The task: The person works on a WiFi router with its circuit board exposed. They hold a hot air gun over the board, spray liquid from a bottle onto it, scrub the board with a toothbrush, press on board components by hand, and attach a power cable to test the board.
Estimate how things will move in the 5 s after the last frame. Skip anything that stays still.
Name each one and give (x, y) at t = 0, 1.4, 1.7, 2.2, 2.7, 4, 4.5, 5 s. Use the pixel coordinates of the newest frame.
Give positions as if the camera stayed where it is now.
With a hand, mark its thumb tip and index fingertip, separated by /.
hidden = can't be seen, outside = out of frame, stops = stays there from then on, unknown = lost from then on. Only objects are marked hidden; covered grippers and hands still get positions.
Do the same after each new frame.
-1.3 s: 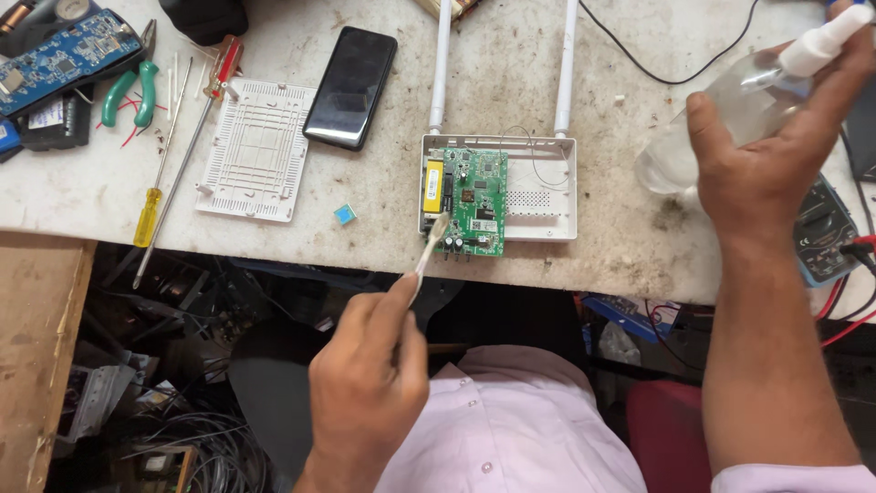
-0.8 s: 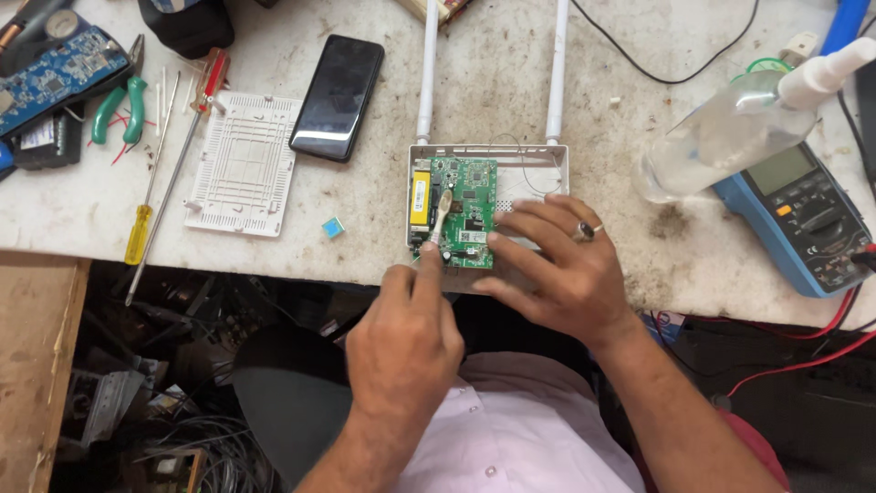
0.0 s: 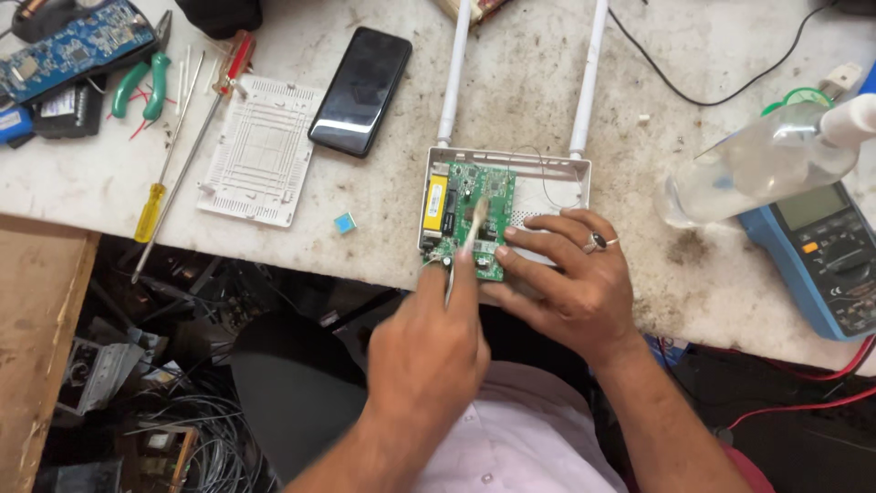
clear spray bottle: (766, 162) (766, 162) (766, 162) (766, 162) (766, 162) (766, 162) (766, 162) (579, 275)
white toothbrush: (467, 244) (483, 273) (470, 276) (456, 247) (459, 246) (454, 247) (408, 325) (381, 342)
left hand: (465, 327)/(461, 258) (475, 330)/(469, 276) (464, 331)/(457, 276) (457, 316)/(449, 260) (462, 324)/(451, 260) (463, 325)/(453, 251) (395, 367)/(390, 318) (367, 387)/(361, 336)
right hand: (494, 281)/(503, 255) (494, 281)/(507, 256) (491, 285)/(503, 259) (491, 283)/(503, 258) (491, 280)/(502, 253) (490, 279)/(502, 251) (710, 209)/outside (559, 294)/(537, 193)

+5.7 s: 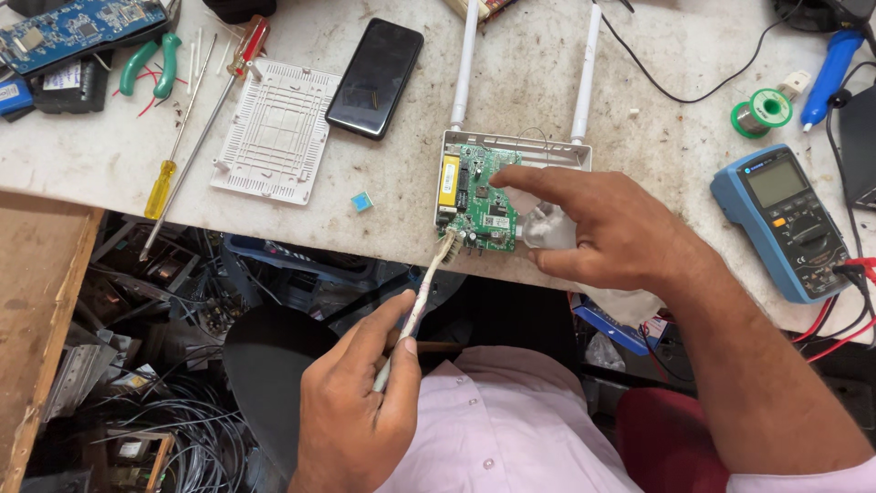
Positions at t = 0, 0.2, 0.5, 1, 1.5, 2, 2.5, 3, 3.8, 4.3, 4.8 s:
clear spray bottle: (582, 253) (586, 251) (605, 243) (746, 120) stops
white toothbrush: (419, 301) (422, 302) (430, 277) (467, 224) (479, 221) (483, 221) (483, 225) (475, 229) (476, 235) (472, 244) (484, 237)
left hand: (408, 342)/(405, 295) (409, 341)/(407, 295) (418, 325)/(417, 273) (461, 292)/(458, 236) (481, 292)/(473, 235) (482, 295)/(473, 227) (488, 301)/(476, 227) (479, 304)/(467, 231) (482, 302)/(474, 231) (479, 307)/(469, 233) (484, 287)/(476, 227)
right hand: (542, 258)/(498, 171) (542, 253)/(497, 169) (567, 238)/(539, 143) (713, 144)/(836, 92) (504, 255)/(517, 225) stops

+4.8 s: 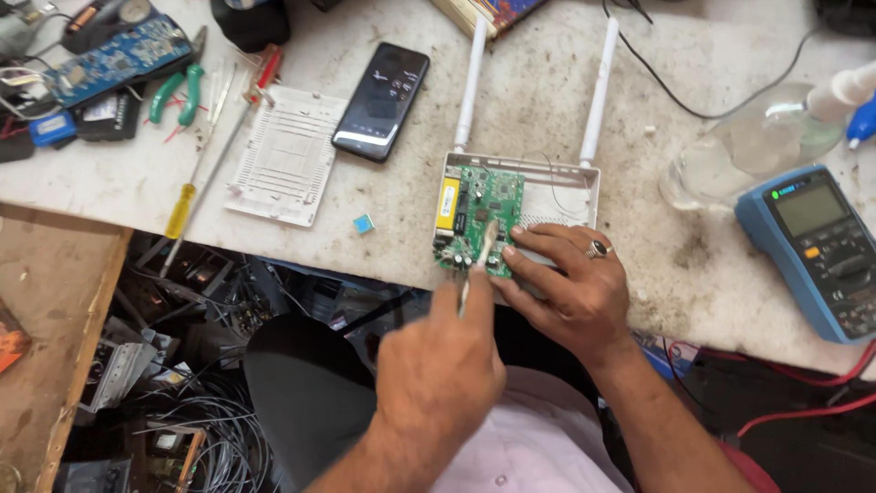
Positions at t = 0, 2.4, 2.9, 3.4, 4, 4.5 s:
white toothbrush: (479, 266) outside hidden hidden hidden hidden
left hand: (478, 317)/(471, 255) outside unknown
right hand: (500, 280)/(509, 254) (465, 246)/(456, 233) (506, 276)/(514, 250) (507, 281)/(518, 253) (514, 268)/(522, 244) (513, 266)/(521, 245)

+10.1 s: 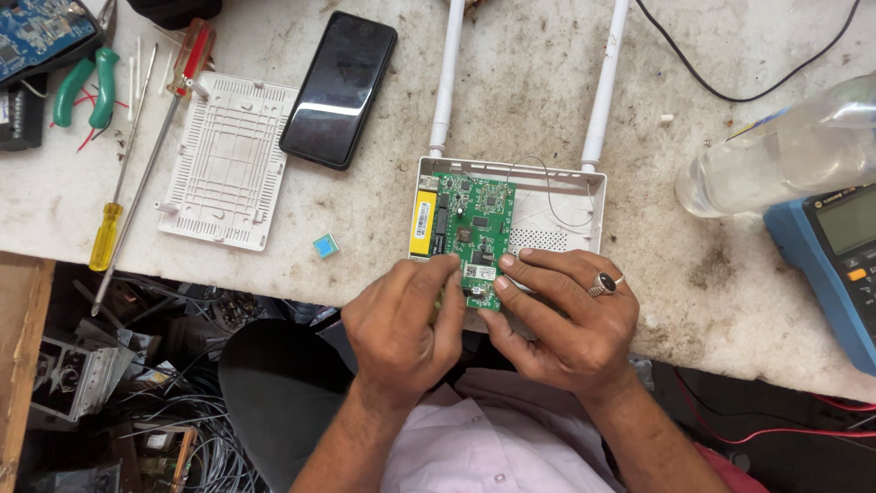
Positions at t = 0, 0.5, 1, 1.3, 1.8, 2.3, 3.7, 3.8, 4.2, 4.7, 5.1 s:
small yellow-handled scraper tool: (437, 307) (446, 310) (451, 265) (453, 270) (460, 263) (458, 274) (423, 319) (450, 312) (424, 332) (424, 337) (397, 337)
left hand: (459, 275)/(456, 259) (457, 274)/(452, 258) (479, 298)/(470, 247) (490, 306)/(473, 248) (492, 295)/(476, 241) (488, 305)/(482, 257) (439, 312)/(444, 271) (452, 303)/(458, 254) (454, 290)/(453, 251) (435, 307)/(435, 270) (461, 321)/(444, 270)
right hand: (491, 307)/(501, 286) (491, 305)/(501, 286) (495, 306)/(505, 288) (495, 304)/(503, 284) (495, 305)/(505, 286) (493, 307)/(504, 291) (481, 343)/(506, 280) (473, 331)/(493, 274) (477, 315)/(493, 278) (472, 308)/(491, 271) (474, 309)/(492, 269)

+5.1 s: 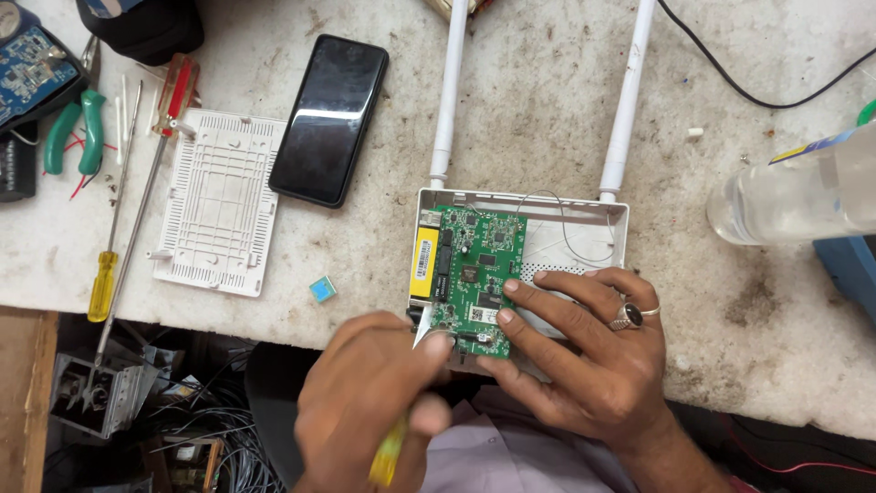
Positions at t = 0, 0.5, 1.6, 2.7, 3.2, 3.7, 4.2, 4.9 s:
small yellow-handled scraper tool: (398, 418) (443, 367) (460, 360) stops
left hand: (471, 392)/(450, 335) (469, 337)/(470, 302) (478, 340)/(476, 306) (483, 335)/(478, 302) (482, 333)/(477, 299) stops

